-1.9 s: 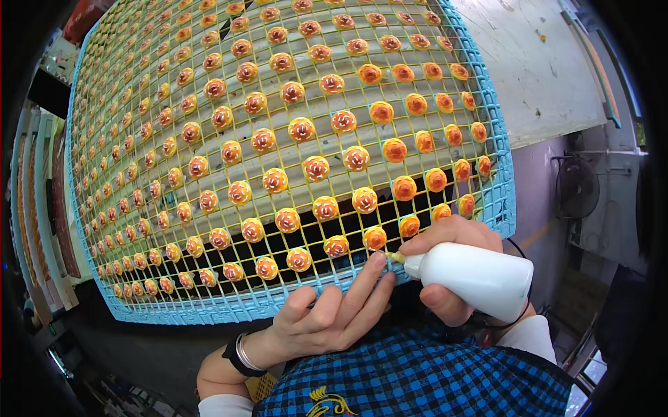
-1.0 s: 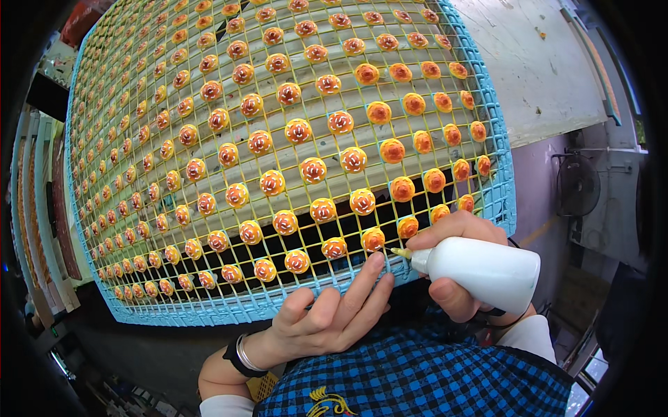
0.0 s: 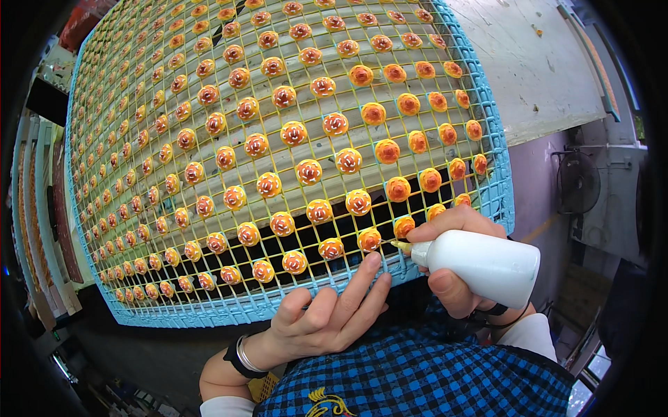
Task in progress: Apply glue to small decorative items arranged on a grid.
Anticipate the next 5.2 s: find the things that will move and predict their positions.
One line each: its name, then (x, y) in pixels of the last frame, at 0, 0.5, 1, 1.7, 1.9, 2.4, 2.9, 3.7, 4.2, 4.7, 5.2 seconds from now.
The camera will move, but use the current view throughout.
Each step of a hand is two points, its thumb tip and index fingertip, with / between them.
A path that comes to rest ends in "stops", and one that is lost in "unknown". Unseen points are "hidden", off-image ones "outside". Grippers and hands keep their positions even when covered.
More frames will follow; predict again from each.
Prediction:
white glue squeeze bottle: (478, 265) (474, 265) (480, 263) (471, 262) (475, 264) (474, 264) (471, 268) (471, 273) (476, 272) (477, 269) (515, 256)
right hand: (418, 279)/(423, 248) (409, 281)/(417, 242) (419, 279)/(420, 240) (406, 281)/(413, 240) (411, 281)/(414, 242) (411, 282)/(415, 242) (408, 289)/(413, 242) (404, 295)/(413, 250) (413, 294)/(417, 245) (414, 287)/(420, 244) (468, 279)/(446, 232)

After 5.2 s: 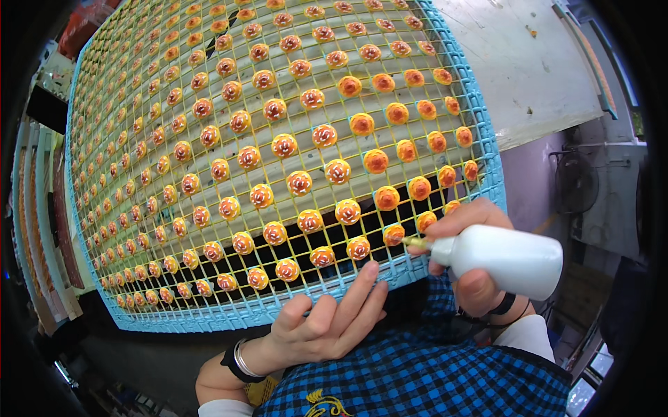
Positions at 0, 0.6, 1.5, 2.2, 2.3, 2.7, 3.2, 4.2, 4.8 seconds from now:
white glue squeeze bottle: (500, 259) (550, 123) (458, 95) (447, 112) (447, 112) (448, 113) (446, 116) (458, 114) (449, 118)
blue-framed mesh tray of orange decorations: (253, 151) (236, 110) (238, 106) (243, 117) (242, 117) (241, 116) stops
left hand: (384, 305)/(380, 281) (372, 282)/(415, 267) (379, 313)/(400, 288) (382, 320)/(406, 294) unknown
right hand: (453, 281)/(433, 236) (549, 105)/(511, 89) (405, 122)/(392, 93) (385, 139)/(386, 109) (385, 139)/(386, 108) (390, 142)/(387, 115) (392, 145)/(391, 126) (400, 134)/(400, 119) (389, 146)/(387, 111)

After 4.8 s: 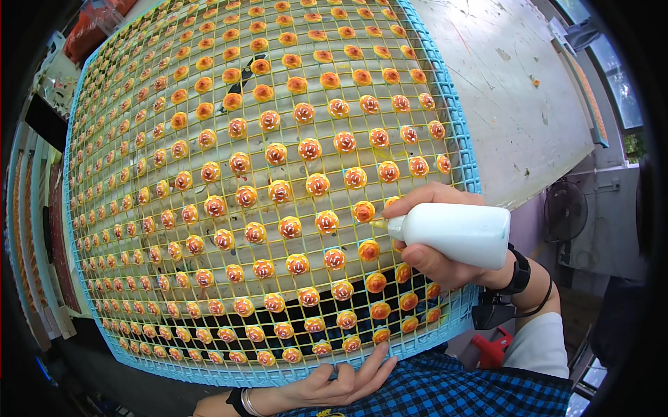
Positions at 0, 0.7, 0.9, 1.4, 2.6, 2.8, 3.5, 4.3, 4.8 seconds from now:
white glue squeeze bottle: (452, 232) (459, 226) (457, 226) (462, 221) stops
right hand: (395, 256)/(397, 219) (405, 248)/(406, 228) (404, 246)/(406, 228) (408, 239)/(408, 223) (405, 237)/(408, 210) (408, 234)/(409, 209) (401, 240)/(403, 209) (406, 238)/(409, 219) (407, 238)/(405, 215)

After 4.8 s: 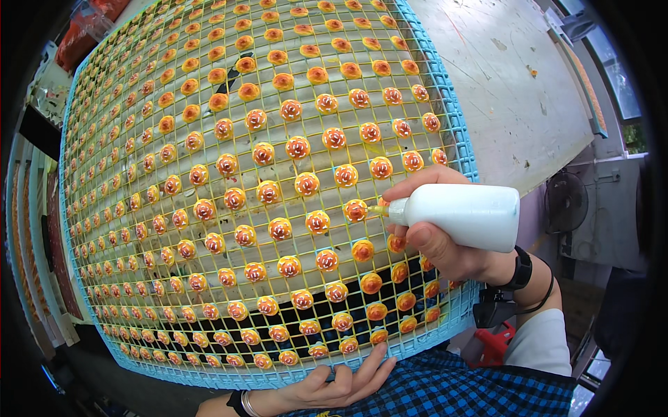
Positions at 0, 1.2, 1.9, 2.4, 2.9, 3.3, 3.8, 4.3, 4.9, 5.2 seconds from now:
white glue squeeze bottle: (457, 216) (458, 218) (462, 215) (453, 224) (459, 226) (489, 213) (475, 212) (482, 208) stops
right hand: (401, 238)/(399, 213) (404, 242)/(400, 221) (404, 235)/(401, 212) (396, 251)/(393, 214) (405, 254)/(401, 221) (441, 227)/(437, 211) (423, 229)/(422, 200) (431, 217)/(428, 199) (432, 211)/(432, 195) (435, 211)/(433, 199)

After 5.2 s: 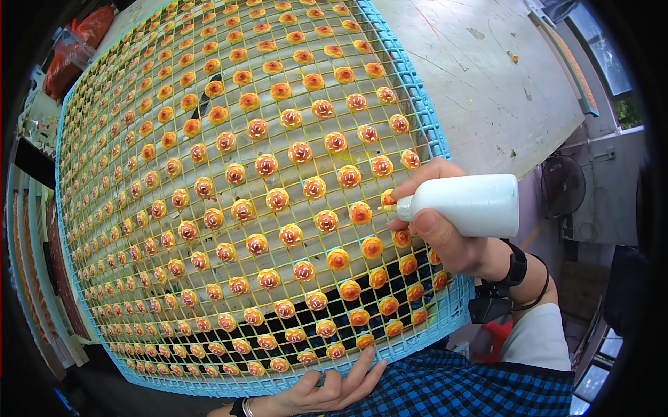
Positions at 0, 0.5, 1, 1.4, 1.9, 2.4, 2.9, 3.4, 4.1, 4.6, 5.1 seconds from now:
white glue squeeze bottle: (461, 206) (460, 205) (463, 205) (460, 207) (460, 214) (458, 213) (450, 220) (449, 220) (452, 216) (455, 216) (460, 211)
right hand: (406, 216)/(405, 203) (405, 217)/(404, 204) (414, 216)/(405, 203) (404, 223)/(405, 214) (405, 234)/(408, 225) (402, 236)/(404, 228) (392, 246)/(393, 219) (392, 246)/(394, 225) (401, 237)/(396, 216) (405, 238)/(400, 219) (407, 228)/(406, 218)

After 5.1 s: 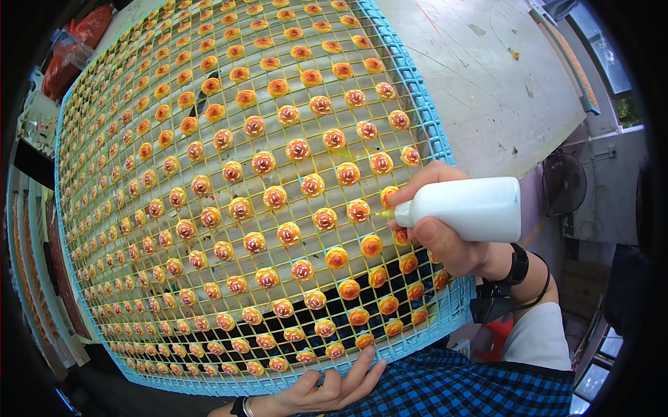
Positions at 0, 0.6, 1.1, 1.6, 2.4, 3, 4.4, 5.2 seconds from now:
white glue squeeze bottle: (461, 210) (458, 210) (460, 208) (462, 209) (481, 210) (483, 212) (486, 214) (492, 203)
right hand: (407, 227)/(406, 217) (402, 229)/(399, 207) (403, 225)/(400, 205) (407, 228)/(402, 209) (429, 217)/(427, 195) (432, 220)/(429, 204) (441, 226)/(432, 203) (464, 206)/(443, 186)

